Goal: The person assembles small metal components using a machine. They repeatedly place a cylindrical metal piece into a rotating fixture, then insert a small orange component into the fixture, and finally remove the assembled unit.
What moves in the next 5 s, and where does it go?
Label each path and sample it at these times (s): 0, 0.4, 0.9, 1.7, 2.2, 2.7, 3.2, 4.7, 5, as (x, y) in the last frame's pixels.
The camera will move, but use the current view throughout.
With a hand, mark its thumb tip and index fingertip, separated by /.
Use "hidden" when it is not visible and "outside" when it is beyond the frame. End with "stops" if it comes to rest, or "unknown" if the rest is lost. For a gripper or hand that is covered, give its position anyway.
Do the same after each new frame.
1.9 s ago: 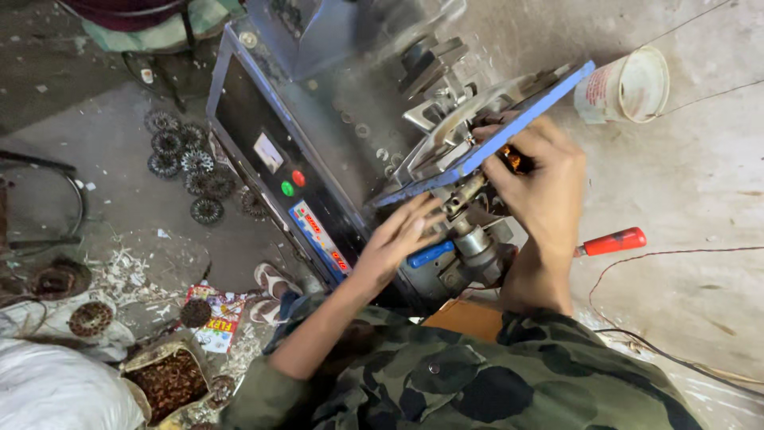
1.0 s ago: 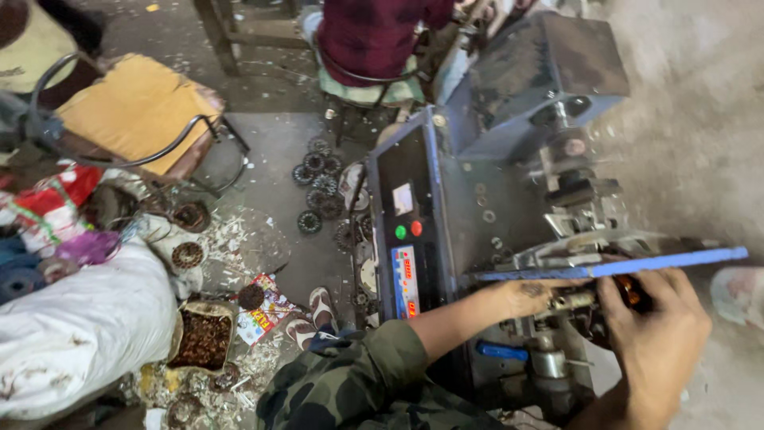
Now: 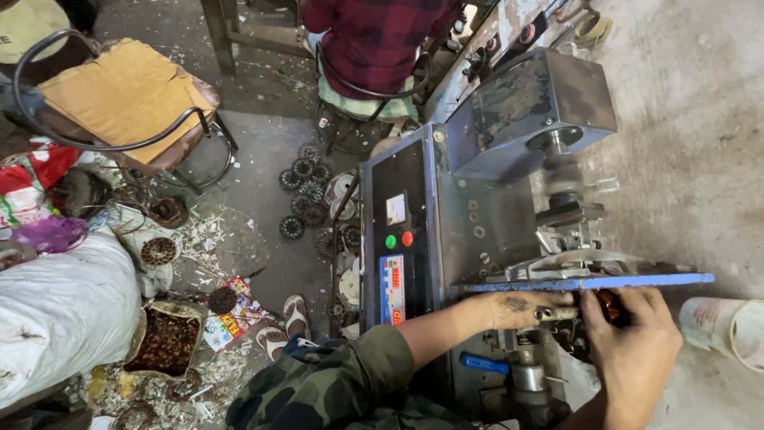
black slotted stator with copper windings: (590, 320) (591, 323) (588, 323) (591, 331) (591, 332) (591, 336) (588, 325) (588, 322) (578, 321)
left hand: (544, 293)/(568, 287) (528, 296)/(549, 283) (535, 291)/(544, 283) (551, 298)/(569, 290) (556, 294)/(571, 291) (548, 302)/(565, 301) (551, 316)/(569, 317) (561, 296)/(568, 281) (539, 288)/(548, 281)
right hand: (590, 292)/(612, 288) (594, 296)/(604, 279) (602, 294)/(612, 274) (587, 303)/(604, 290) (589, 307)/(607, 295) (587, 304)/(595, 286) (578, 301)/(585, 276) (596, 304)/(617, 292) (588, 303)/(609, 291)

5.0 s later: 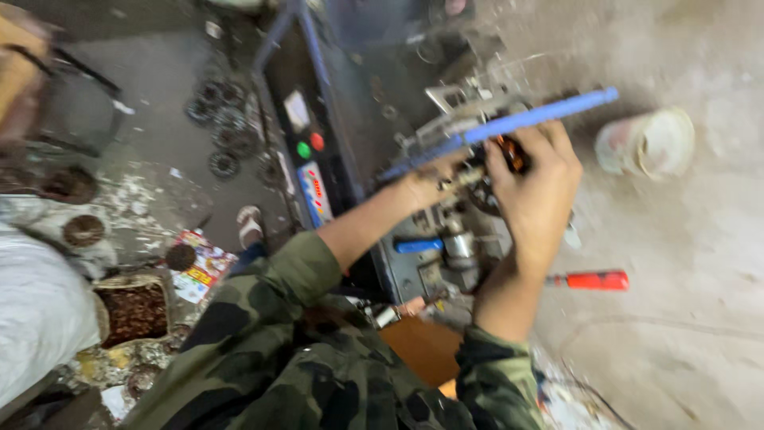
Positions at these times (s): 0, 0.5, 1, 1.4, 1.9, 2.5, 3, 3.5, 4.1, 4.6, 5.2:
left hand: (461, 153)/(470, 143) (477, 157)/(482, 143) (476, 154)/(482, 139) (473, 154)/(478, 141) (478, 157)/(485, 146) (476, 156)/(483, 142) (478, 155)/(485, 141) (477, 153)/(484, 138) (477, 155)/(484, 142) (476, 155)/(483, 141) (440, 183)/(461, 177)

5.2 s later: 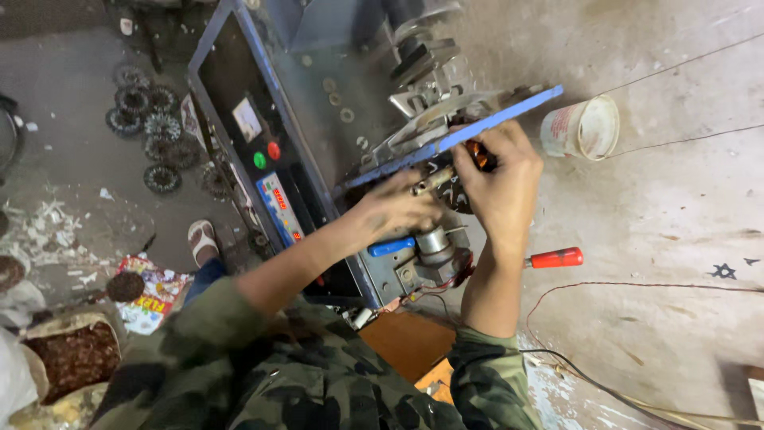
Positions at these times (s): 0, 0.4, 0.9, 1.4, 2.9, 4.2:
black slotted stator with copper windings: (468, 173) (471, 173) (472, 175) (466, 179) (468, 173) (471, 188)
left hand: (408, 193)/(427, 183) (318, 161)/(332, 155) (341, 40)/(372, 46) (319, 65)/(312, 36) (454, 193)/(439, 149) (432, 162)/(452, 159)
right hand: (459, 148)/(465, 127) (462, 151)/(465, 129) (464, 150)/(472, 131) (462, 158)/(471, 138) (462, 155)/(480, 131) (476, 179)/(485, 167)

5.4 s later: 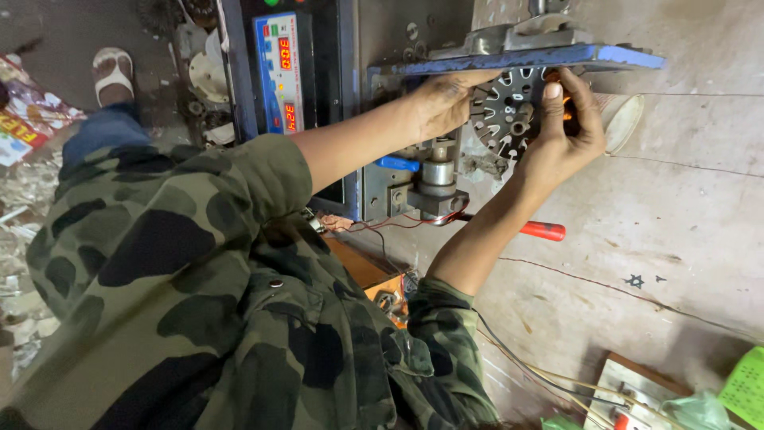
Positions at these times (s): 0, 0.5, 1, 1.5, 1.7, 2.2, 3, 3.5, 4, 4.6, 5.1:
black slotted stator with copper windings: (521, 112) (522, 107) (526, 106) (528, 103) (538, 107) (534, 103) (530, 107) (559, 126) (563, 123) (558, 120) (537, 117)
left hand: (465, 84)/(504, 74) (467, 87)/(506, 69) (420, 104)/(427, 99) (260, 8)/outside outside (476, 78)/(485, 78) (512, 78)/(514, 65) (495, 269)/(511, 236) (530, 288)/(539, 270) (491, 182)/(496, 175) (497, 82)/(500, 69)
right hand: (550, 82)/(564, 71) (552, 74)/(565, 66) (548, 73)/(570, 66) (542, 77)/(569, 63) (549, 74)/(577, 63) (554, 68)/(581, 58) (553, 72)/(580, 60) (565, 104)/(588, 96) (571, 100)/(591, 91) (567, 91)/(597, 78) (575, 87)/(600, 72)

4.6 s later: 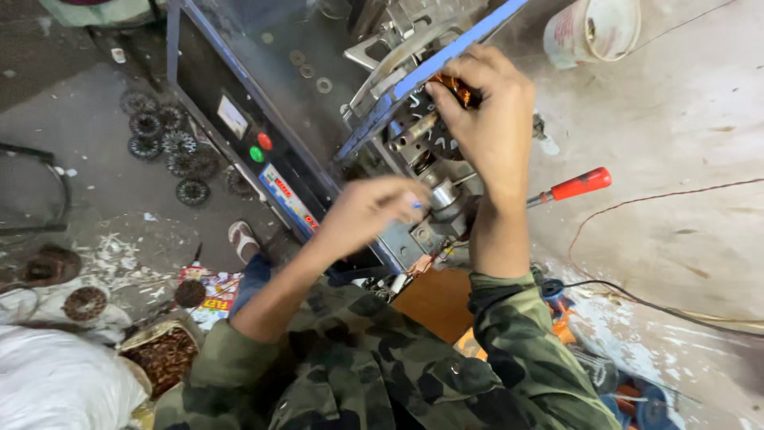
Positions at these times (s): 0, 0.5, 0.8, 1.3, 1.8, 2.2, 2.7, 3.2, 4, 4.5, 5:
left hand: (420, 202)/(435, 187) (410, 99)/(417, 81) (420, 98)/(422, 79) (401, 118)/(409, 79) (411, 112)/(417, 80) (421, 105)/(419, 81) (422, 105)/(426, 86) (437, 243)/(449, 216) (483, 283)/(498, 262) (391, 126)/(407, 111) (398, 127)/(426, 96)
right hand: (434, 88)/(447, 62) (429, 86)/(439, 60) (430, 86)/(438, 62) (428, 89)/(437, 66) (428, 88)/(432, 61) (429, 89)/(437, 64) (430, 87)/(439, 66) (436, 96)/(444, 75) (443, 78)/(454, 57) (434, 84)/(437, 55) (432, 87)/(432, 58)

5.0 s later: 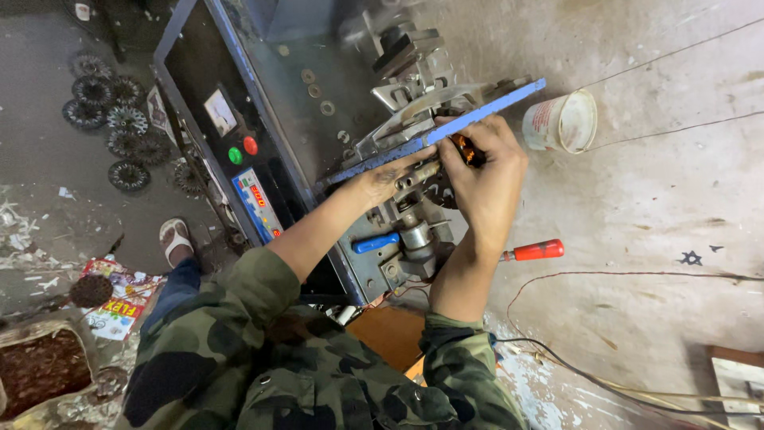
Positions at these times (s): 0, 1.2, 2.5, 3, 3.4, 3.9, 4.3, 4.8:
left hand: (394, 166)/(422, 144) (419, 151)/(424, 130) (395, 166)/(415, 127) (416, 154)/(420, 129) (422, 152)/(423, 133) (403, 158)/(418, 127) (413, 157)/(422, 131) (406, 177)/(418, 177)

